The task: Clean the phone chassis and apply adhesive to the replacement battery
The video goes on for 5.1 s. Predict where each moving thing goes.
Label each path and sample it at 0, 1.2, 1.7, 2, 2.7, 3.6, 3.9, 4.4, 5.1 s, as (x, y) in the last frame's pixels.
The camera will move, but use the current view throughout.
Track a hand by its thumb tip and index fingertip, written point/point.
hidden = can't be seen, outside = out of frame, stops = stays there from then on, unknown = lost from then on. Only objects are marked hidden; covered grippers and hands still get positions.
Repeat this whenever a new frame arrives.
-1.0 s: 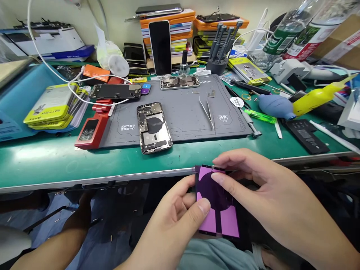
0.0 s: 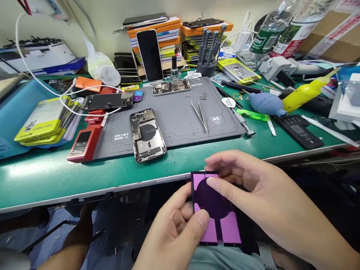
black replacement battery with orange label: (216, 208) (213, 207) (213, 205) (216, 204) (211, 204) (205, 196) (207, 199) (215, 215) (219, 216)
purple battery adhesive sheet: (216, 208) (213, 208) (213, 206) (216, 205) (211, 205) (207, 217) (207, 217) (215, 217) (219, 217)
clear bluish backing film strip: hidden hidden hidden hidden hidden hidden hidden (209, 185) (209, 175)
left hand: (212, 202)/(205, 178) (212, 202)/(200, 179) (213, 202)/(201, 177) (218, 202)/(205, 175) (214, 200)/(207, 180) (220, 209)/(208, 181) (220, 209)/(212, 186) (220, 209)/(216, 192) (225, 212)/(217, 189)
right hand: (205, 173)/(203, 168) (202, 174)/(203, 164) (202, 174)/(203, 165) (205, 174)/(205, 164) (203, 173)/(200, 166) (193, 195)/(204, 185) (207, 210)/(219, 210) (211, 173)/(221, 183) (207, 170)/(220, 178)

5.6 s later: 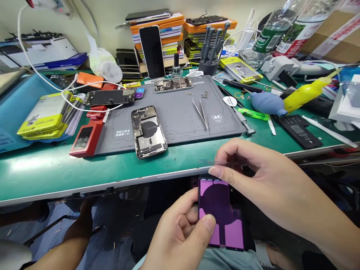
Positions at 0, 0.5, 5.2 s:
black replacement battery with orange label: (219, 213) (220, 214) (202, 190)
purple battery adhesive sheet: (219, 214) (220, 215) (207, 212)
clear bluish backing film strip: (208, 165) (218, 148) hidden
left hand: (223, 208)/(219, 188) (224, 208)/(219, 190) (225, 215)/(211, 184)
right hand: (208, 162)/(220, 172) (223, 147)/(222, 151) unknown

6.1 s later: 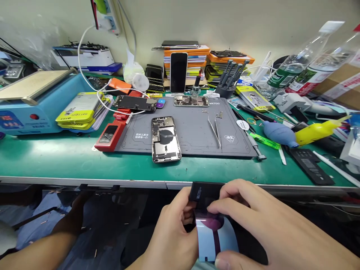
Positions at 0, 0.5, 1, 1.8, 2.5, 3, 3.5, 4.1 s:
black replacement battery with orange label: (209, 207) (206, 209) (206, 211) (219, 224) (223, 227) (222, 227) (220, 220) (216, 216)
purple battery adhesive sheet: (215, 235) (208, 223) (211, 225) (222, 230) (224, 232) (223, 229) (220, 221) (217, 218)
clear bluish backing film strip: hidden hidden hidden (213, 193) (216, 183) (240, 151) hidden hidden
left hand: (231, 224)/(218, 195) (227, 227)/(217, 207) (228, 228)/(218, 207) (234, 229)/(214, 197) (246, 223)/(224, 202) (248, 217)/(228, 211) (244, 215)/(228, 210) (226, 223)/(221, 226)

